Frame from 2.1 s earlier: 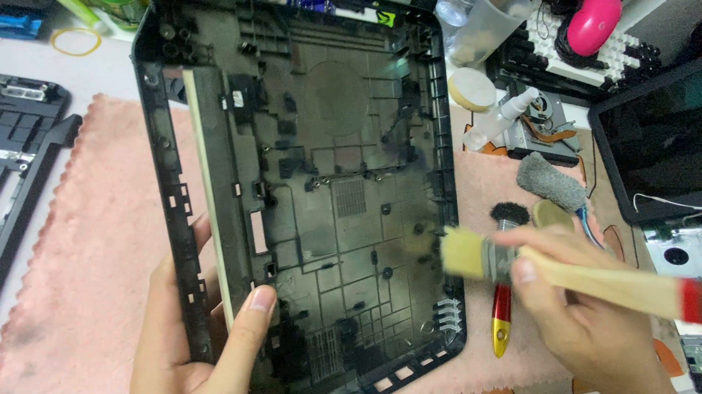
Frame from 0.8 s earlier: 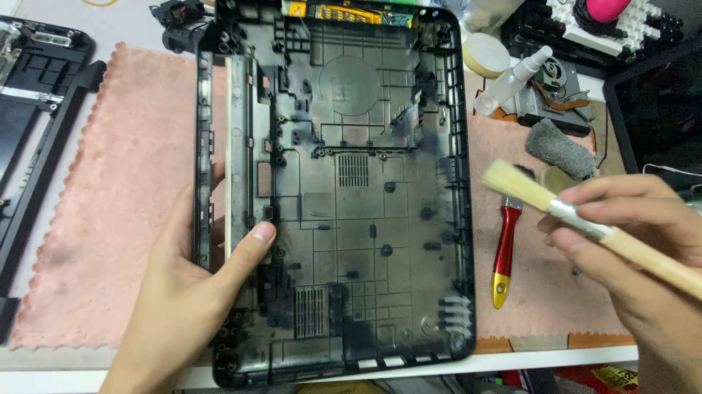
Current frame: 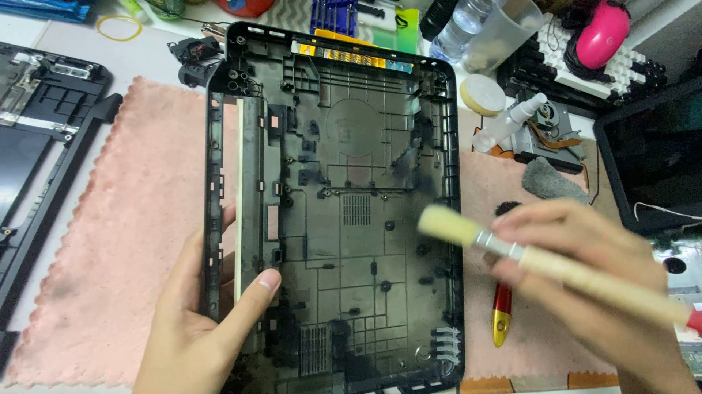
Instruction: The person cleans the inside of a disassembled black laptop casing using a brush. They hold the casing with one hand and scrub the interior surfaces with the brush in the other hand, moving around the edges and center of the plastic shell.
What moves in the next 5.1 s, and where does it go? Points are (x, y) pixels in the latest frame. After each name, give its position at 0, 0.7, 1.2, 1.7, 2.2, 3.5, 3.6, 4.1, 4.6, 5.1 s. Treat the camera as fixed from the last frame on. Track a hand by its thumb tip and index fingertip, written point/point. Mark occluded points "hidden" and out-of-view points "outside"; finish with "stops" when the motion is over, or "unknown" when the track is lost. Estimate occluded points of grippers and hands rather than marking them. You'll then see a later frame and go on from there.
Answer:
wooden paintbrush with green-tipped handle: (570, 274) (626, 125) (573, 146) (585, 186) (546, 230) (556, 247) (600, 172) (489, 121) (494, 158) (497, 167)
right hand: (504, 271)/(501, 238) (508, 121)/(532, 106) (445, 216)/(461, 220) (466, 179)/(477, 173) (472, 231)/(474, 222) (480, 236)/(476, 207) (498, 205)/(515, 150) (462, 192)/(455, 166) (472, 244)/(454, 225) (470, 236)/(459, 213)

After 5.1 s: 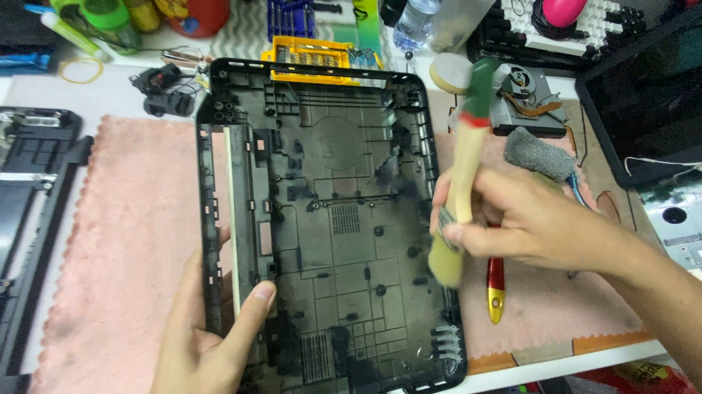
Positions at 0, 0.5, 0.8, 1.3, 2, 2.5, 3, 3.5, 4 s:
black laptop bottom casing: (329, 228) (333, 230) (327, 228) (327, 230) (320, 231) (325, 230) (325, 230) (284, 180) (264, 176)
wooden paintbrush with green-tipped handle: (466, 164) (532, 207) (486, 192) (487, 249) (494, 329) (511, 336) (533, 342) (587, 251) (535, 243)
left hand: (267, 288)/(233, 229) (266, 285)/(233, 225) (263, 286)/(222, 230) (264, 289)/(231, 225) (262, 292)/(227, 229) (263, 292)/(231, 226) (263, 288)/(232, 227) (231, 247)/(195, 201) (236, 248)/(198, 200)
right hand: (450, 231)/(439, 211) (461, 254)/(485, 237) (423, 201)/(421, 182) (439, 253)/(431, 244) (452, 339)/(439, 322) (461, 340)/(449, 334) (463, 351)/(446, 332) (539, 263)/(502, 235) (481, 240)/(472, 223)

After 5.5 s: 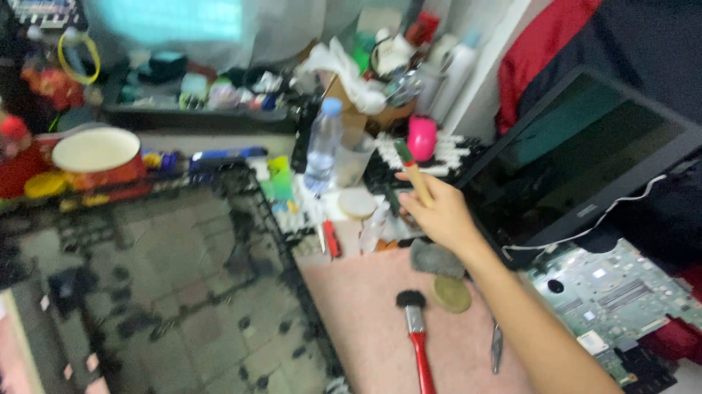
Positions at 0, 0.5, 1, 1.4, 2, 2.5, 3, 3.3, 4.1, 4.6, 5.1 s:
black laptop bottom casing: hidden hidden (136, 345) outside (142, 247) (143, 275) (115, 345) (113, 386) (182, 324) (181, 253) (180, 232)
wooden paintbrush with green-tipped handle: (417, 181) (382, 142) (496, 172) (423, 381) (412, 381) (397, 381) (372, 335) (356, 295) (387, 323) (407, 318) (392, 296)
translucent plastic cup with scraps: (353, 161) (353, 157) (414, 162) (346, 383) outside stops
right hand: (403, 197)/(399, 175) (370, 161)/(369, 152) (450, 185)/(449, 184) (419, 390)/(402, 384) unknown

